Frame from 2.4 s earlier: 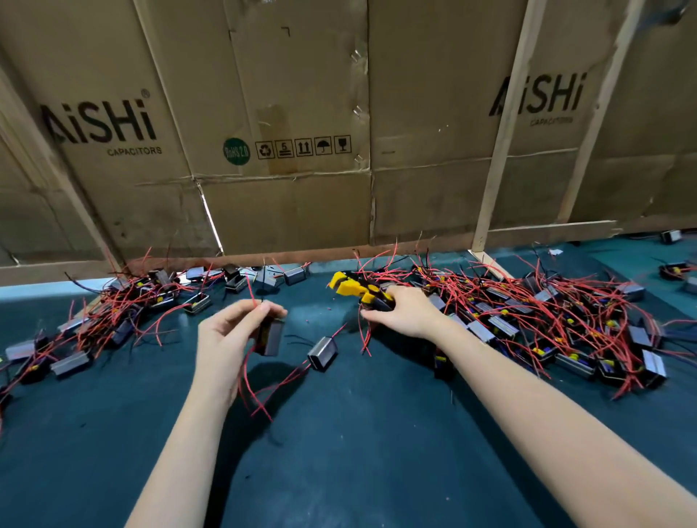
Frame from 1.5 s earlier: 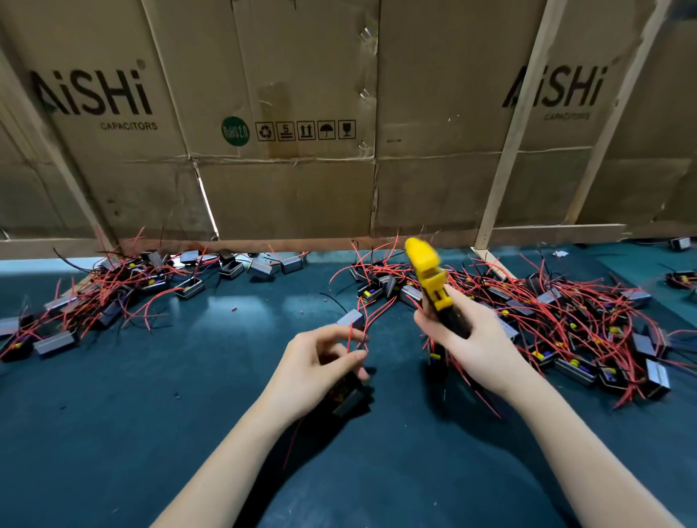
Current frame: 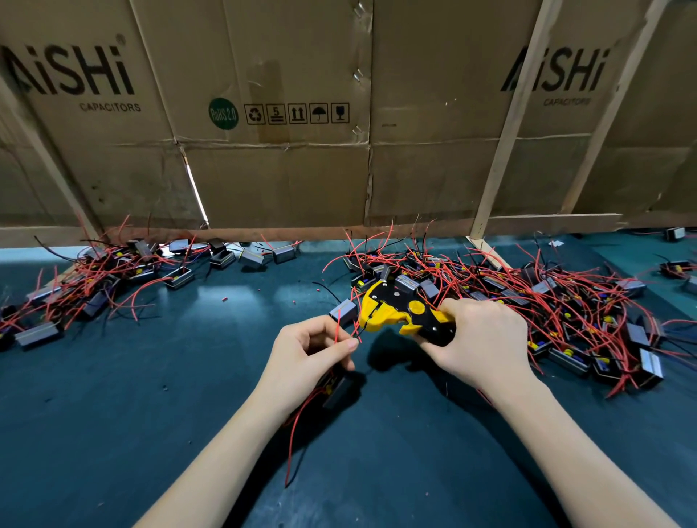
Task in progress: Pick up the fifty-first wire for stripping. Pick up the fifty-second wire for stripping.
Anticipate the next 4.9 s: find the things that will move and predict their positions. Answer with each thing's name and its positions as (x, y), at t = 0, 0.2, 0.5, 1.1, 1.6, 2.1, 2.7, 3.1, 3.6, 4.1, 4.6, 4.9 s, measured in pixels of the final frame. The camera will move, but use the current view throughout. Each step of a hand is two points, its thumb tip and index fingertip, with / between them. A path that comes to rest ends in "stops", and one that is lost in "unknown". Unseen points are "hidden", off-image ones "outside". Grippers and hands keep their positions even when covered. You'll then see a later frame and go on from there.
yellow and black wire stripper: (403, 310) (404, 316) (406, 306) (398, 313) (398, 314) (398, 311) (416, 298) (414, 299) (416, 298) (419, 298) (505, 248) (433, 283)
small black module with wires: (335, 389) (340, 388) (339, 385) (325, 384) (326, 382) (327, 380) (390, 345) stops
small black module with wires: (180, 278) (180, 278) (180, 278) (180, 278) (180, 278) (180, 278) (180, 278) (180, 278) (180, 285) (343, 395) (331, 375) (344, 389)
left hand: (355, 343)/(349, 352) (354, 342)/(358, 351) (352, 340)/(359, 347) (356, 346)/(360, 360) (349, 352)/(349, 364) (348, 350)/(351, 365) (303, 311)/(293, 269) (205, 301)/(192, 278) (167, 297)/(167, 297) (299, 353)/(305, 354) (366, 372)/(374, 365) (356, 363)/(364, 363)
right hand: (408, 337)/(448, 334) (409, 333)/(445, 331) (410, 331)/(449, 329) (405, 334)/(441, 315) (404, 337)/(440, 319) (406, 336)/(442, 321) (420, 319)/(455, 306) (421, 325)/(451, 307) (426, 322)/(453, 304) (424, 320)/(456, 304) (470, 268)/(469, 260) (432, 304)/(450, 281)

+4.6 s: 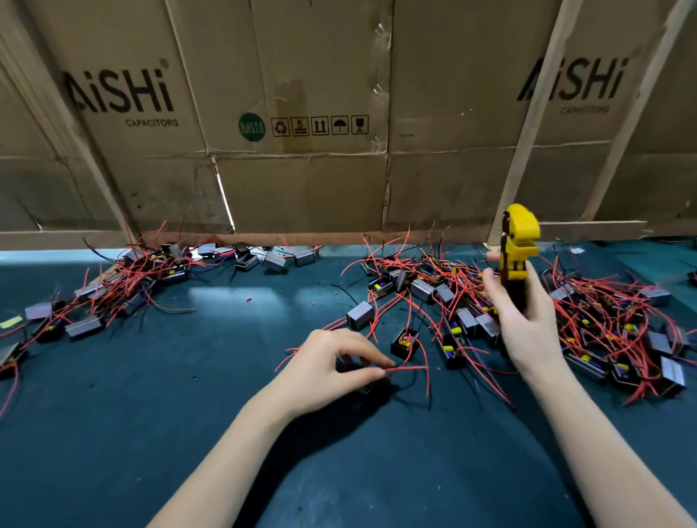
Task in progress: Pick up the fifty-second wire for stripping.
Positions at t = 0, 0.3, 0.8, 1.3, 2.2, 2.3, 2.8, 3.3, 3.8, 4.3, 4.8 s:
yellow and black wire stripper: (517, 253) (447, 286) (425, 310) (413, 314) (409, 324) (407, 320) (436, 308) (426, 305) (414, 309) (413, 310) (434, 300)
small black module with wires: (348, 366) (361, 379) (357, 382) hidden hidden hidden hidden hidden hidden hidden hidden
left hand: (382, 369)/(388, 363) (371, 361)/(380, 361) (375, 358)/(378, 367) (372, 350)/(371, 366) (370, 351)/(365, 369) (370, 349)/(365, 368) (357, 346)/(362, 361) (363, 332)/(363, 357) (367, 336)/(362, 359) (368, 339)/(357, 362) (370, 339)/(363, 356)
right hand: (482, 271)/(482, 264) (446, 307)/(464, 285) (435, 333)/(467, 310) (425, 336)/(460, 308) (429, 350)/(458, 343) (427, 350)/(457, 343) (447, 327)/(476, 314) (434, 329)/(467, 318) (423, 330)/(456, 309) (424, 337)/(455, 332) (437, 316)/(472, 312)

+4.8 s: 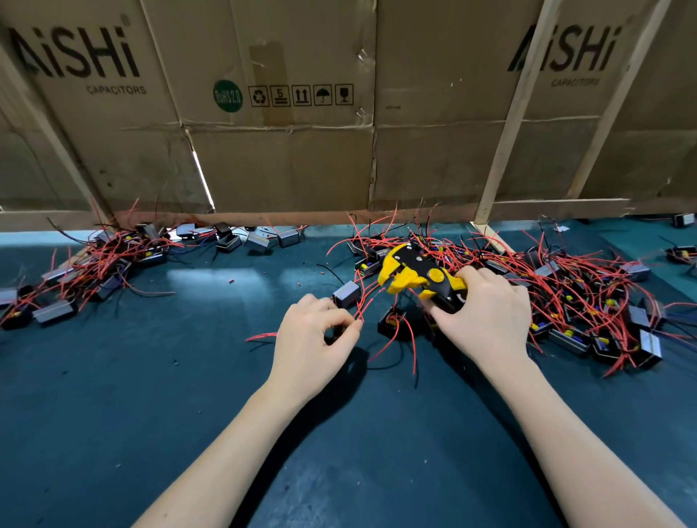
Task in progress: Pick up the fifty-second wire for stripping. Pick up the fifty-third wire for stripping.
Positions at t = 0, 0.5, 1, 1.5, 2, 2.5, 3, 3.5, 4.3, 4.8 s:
yellow and black wire stripper: (421, 278) (431, 272) (434, 270) (428, 274) (432, 273) (426, 276) (479, 250) (404, 289) (412, 284) (403, 286)
small black module with wires: (259, 242) (259, 242) (259, 242) (260, 241) (261, 243) (313, 345) (313, 345) (313, 338) hidden hidden
left hand: (357, 318)/(350, 335) (375, 352)/(401, 299) (280, 260)/(270, 237) (260, 254)/(250, 243) (269, 245)/(264, 232) (282, 287)/(293, 291) (344, 332)/(342, 316) (329, 317)/(330, 318) (362, 309)/(361, 318) (357, 316)/(356, 329)
right hand: (424, 294)/(459, 290) (434, 293)/(463, 286) (433, 292)/(466, 289) (429, 298)/(462, 292) (432, 294)/(465, 293) (429, 299)/(462, 293) (443, 256)/(432, 287) (394, 317)/(396, 337) (439, 317)/(461, 293) (427, 325)/(454, 292)

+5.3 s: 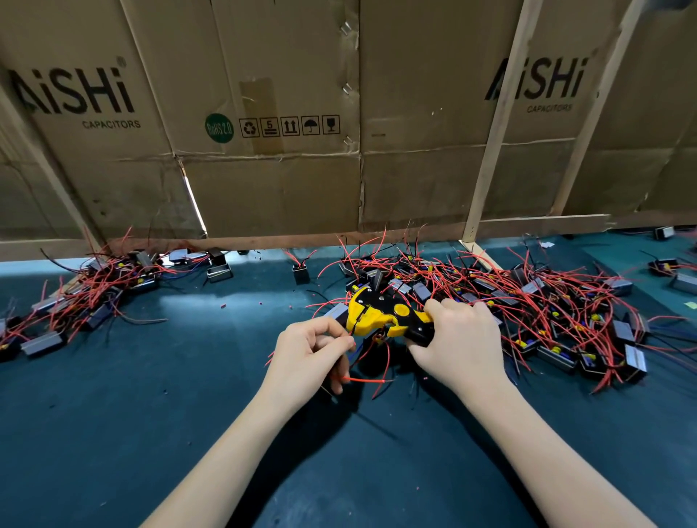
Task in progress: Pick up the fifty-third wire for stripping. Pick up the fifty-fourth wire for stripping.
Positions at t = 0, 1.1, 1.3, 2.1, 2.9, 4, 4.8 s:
yellow and black wire stripper: (389, 316) (397, 304) (395, 305) (396, 311) (392, 320) (442, 272) (417, 286)
small black module with wires: (301, 274) (301, 274) (301, 274) (301, 274) (301, 274) (301, 274) (300, 313)
left hand: (344, 343)/(344, 354) (354, 338)/(345, 354) (350, 338)/(341, 354) (352, 340)/(346, 358) (356, 342)/(349, 359) (294, 274)/(291, 246) (303, 287)/(304, 295)
right hand: (409, 345)/(435, 332) (421, 334)/(446, 305) (419, 333)/(443, 301) (413, 334)/(440, 309) (405, 333)/(434, 332) (442, 297)/(474, 291) (414, 308)/(447, 305)

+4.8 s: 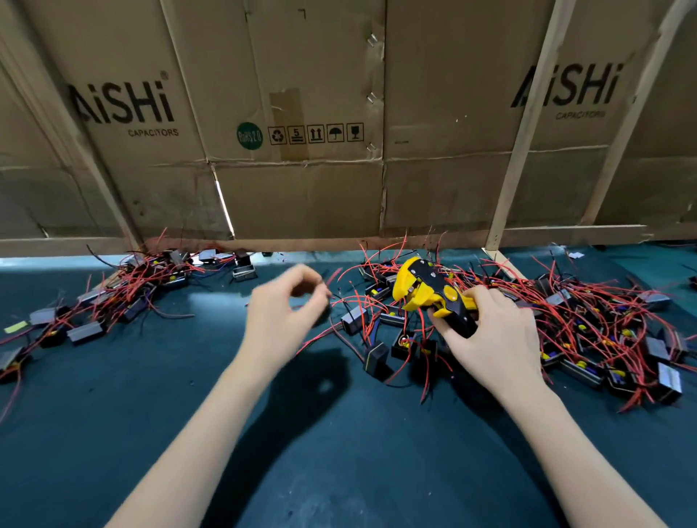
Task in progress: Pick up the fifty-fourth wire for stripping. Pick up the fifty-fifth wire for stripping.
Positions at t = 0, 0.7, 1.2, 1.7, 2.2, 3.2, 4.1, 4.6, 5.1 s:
yellow and black wire stripper: (436, 293) (415, 307) (417, 317) (421, 310) (403, 315) (434, 304) (435, 304) (428, 311) (425, 312)
small black module with wires: (319, 312) (332, 349) (339, 357) hidden hidden hidden (353, 367) stops
left hand: (323, 289)/(324, 297) (355, 339)/(354, 351) (363, 348)/(362, 359) (365, 349)/(366, 365) (359, 348)/(363, 367) (362, 349)/(361, 362) (252, 288)/(244, 272) (225, 274)/(224, 269) (224, 251)/(226, 256)
right hand: (432, 314)/(465, 312) (431, 335)/(467, 311) (426, 339)/(455, 332) (436, 332)/(469, 315) (427, 343)/(452, 310) (443, 326)/(473, 315) (450, 331)/(471, 314) (444, 340)/(461, 318) (440, 342)/(458, 319)

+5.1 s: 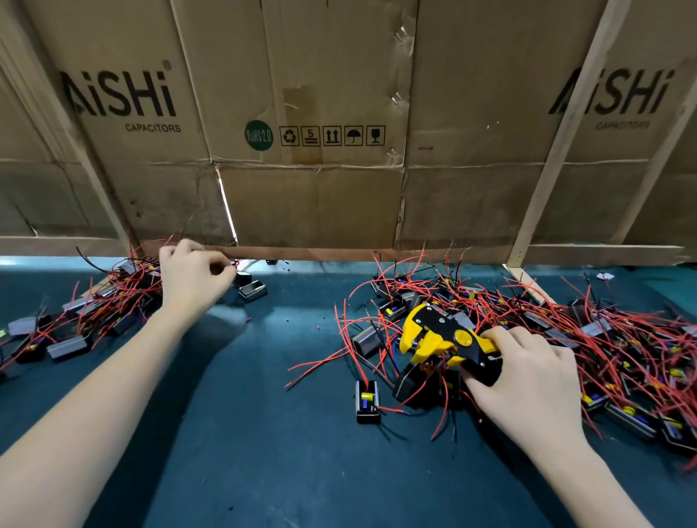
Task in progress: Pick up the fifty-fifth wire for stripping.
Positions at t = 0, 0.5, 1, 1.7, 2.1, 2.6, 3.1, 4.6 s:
yellow and black wire stripper: (449, 340) (459, 334) (467, 322) (459, 327) (455, 329) (474, 324) (436, 340) (444, 343)
small black module with wires: (241, 279) (328, 439) (361, 472) (365, 474) (357, 444) (361, 438) (348, 436) (341, 445)
left hand: (226, 262)/(227, 267) (339, 347)/(325, 361) (385, 378)/(358, 359) (391, 406)/(388, 408) (399, 391)/(406, 388) (398, 387)/(391, 385) (384, 378)/(379, 385) (374, 391)/(374, 398)
right hand: (465, 375)/(487, 351) (470, 363)/(496, 346) (472, 350)/(501, 338) (471, 358)/(498, 340) (456, 356)/(488, 333) (467, 347)/(509, 350) (450, 371)/(496, 346) (461, 370)/(501, 346)

